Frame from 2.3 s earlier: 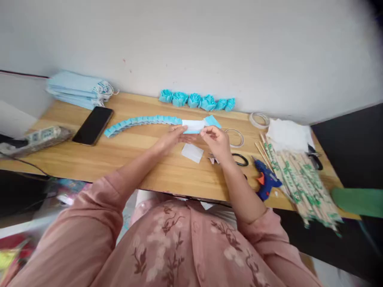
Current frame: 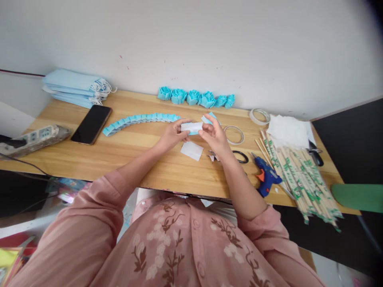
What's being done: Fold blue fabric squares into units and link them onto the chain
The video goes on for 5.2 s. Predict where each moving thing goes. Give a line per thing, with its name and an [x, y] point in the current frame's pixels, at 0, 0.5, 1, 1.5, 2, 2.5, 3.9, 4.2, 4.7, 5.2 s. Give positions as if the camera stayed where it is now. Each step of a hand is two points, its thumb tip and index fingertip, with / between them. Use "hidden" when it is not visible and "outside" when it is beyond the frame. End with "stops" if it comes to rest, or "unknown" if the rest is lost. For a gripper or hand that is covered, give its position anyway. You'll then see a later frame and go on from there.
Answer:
left hand: [190, 132]/[192, 121] [192, 125]/[191, 116] [195, 129]/[188, 138] [189, 121]/[189, 128] [191, 123]/[192, 132] [189, 123]/[189, 127] [192, 131]/[192, 122] [190, 130]/[192, 122] [191, 129]/[191, 122] [193, 128]/[193, 122]
right hand: [197, 131]/[202, 117] [193, 134]/[197, 118] [196, 130]/[196, 122] [198, 130]/[202, 124] [195, 133]/[195, 129] [197, 134]/[196, 133] [198, 132]/[200, 135] [202, 126]/[203, 120] [199, 130]/[199, 131] [199, 131]/[200, 134]

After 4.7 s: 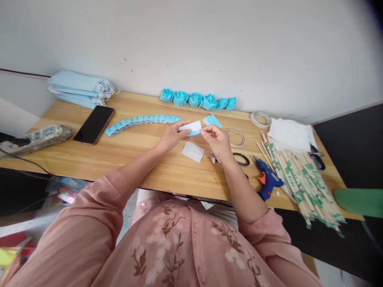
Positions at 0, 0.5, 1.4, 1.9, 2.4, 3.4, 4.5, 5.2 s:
blue and white fabric square: [191, 128] [192, 131] [192, 132] [200, 125] [194, 129] stops
left hand: [192, 131]/[193, 124] [194, 129]/[195, 124] [192, 138]/[196, 122] [191, 124]/[191, 112] [194, 128]/[191, 136] [193, 125]/[192, 131] [195, 128]/[196, 133] [197, 133]/[199, 135]
right hand: [201, 132]/[201, 133] [201, 133]/[202, 135] [195, 137]/[194, 130] [199, 134]/[200, 134] [193, 138]/[194, 137] [205, 135]/[199, 125] [197, 133]/[197, 135] [198, 133]/[200, 136]

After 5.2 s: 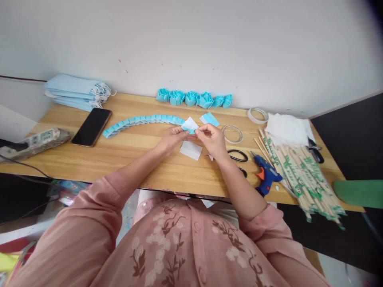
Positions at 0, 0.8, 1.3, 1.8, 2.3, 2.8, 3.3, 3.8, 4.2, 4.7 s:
blue and white fabric square: [190, 126] [190, 126] [193, 128] [193, 131] [193, 134] [191, 135] [189, 135] [189, 135] [189, 135] [195, 131]
left hand: [193, 131]/[196, 133] [197, 133]/[193, 135] [194, 131]/[187, 134] stops
right hand: [195, 131]/[197, 134] [195, 131]/[198, 121] [192, 133]/[192, 125] [191, 136]/[191, 124] [197, 129]/[196, 128] [196, 132]/[194, 131] [195, 135]/[191, 134] [197, 133]/[190, 132] [192, 134]/[192, 138] [197, 129]/[199, 136]

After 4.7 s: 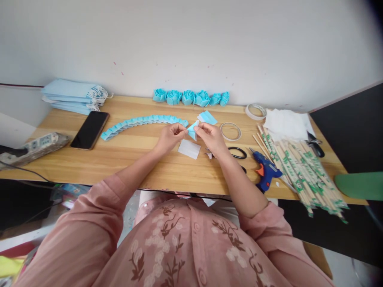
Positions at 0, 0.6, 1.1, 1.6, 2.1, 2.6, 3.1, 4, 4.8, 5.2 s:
blue and white fabric square: [193, 130] [192, 129] [187, 125] [187, 124] [188, 124] [191, 128] [195, 125] [192, 127] stops
right hand: [194, 127]/[197, 135] [194, 128]/[197, 134] [194, 127]/[194, 127] [192, 131]/[194, 134] [192, 131]/[195, 134] [191, 130]/[194, 135] [197, 125]/[200, 132] [193, 128]/[195, 133] [193, 129]/[194, 133] [192, 129]/[192, 130]

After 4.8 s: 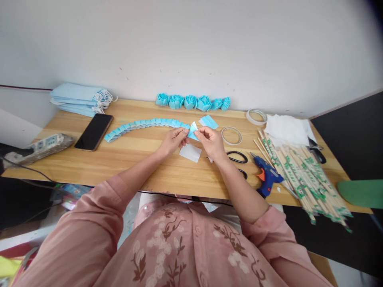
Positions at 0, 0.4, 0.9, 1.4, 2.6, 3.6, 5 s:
blue and white fabric square: [193, 131] [192, 131] [192, 132] [196, 139] [192, 132] [193, 139] [187, 130]
left hand: [191, 129]/[187, 141] [193, 132]/[187, 141] [195, 134]/[188, 143] [195, 140]/[187, 147] [193, 131]/[187, 138] [196, 136]/[187, 142] [188, 125]/[182, 135]
right hand: [195, 132]/[196, 137] [194, 133]/[193, 133] [194, 132]/[194, 137] [201, 125]/[201, 133] [192, 133]/[195, 138] [196, 132]/[196, 132] [197, 135]/[189, 131]

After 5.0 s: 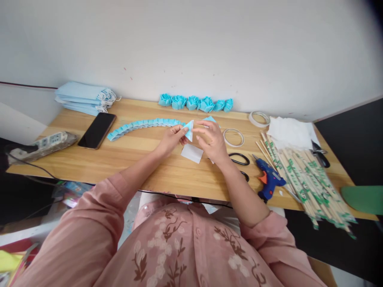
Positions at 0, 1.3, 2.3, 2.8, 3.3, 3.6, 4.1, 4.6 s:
left hand: [191, 126]/[184, 135] [194, 131]/[187, 138] [197, 133]/[188, 140] [195, 134]/[188, 138] [195, 134]/[188, 136] [195, 133]/[187, 137] [194, 130]/[187, 134] [197, 133]/[190, 136]
right hand: [199, 136]/[192, 132] [194, 136]/[195, 139] [194, 136]/[194, 135] [196, 133]/[201, 138] [193, 136]/[195, 138] [195, 134]/[196, 133] [209, 124]/[207, 128] [197, 132]/[200, 134]

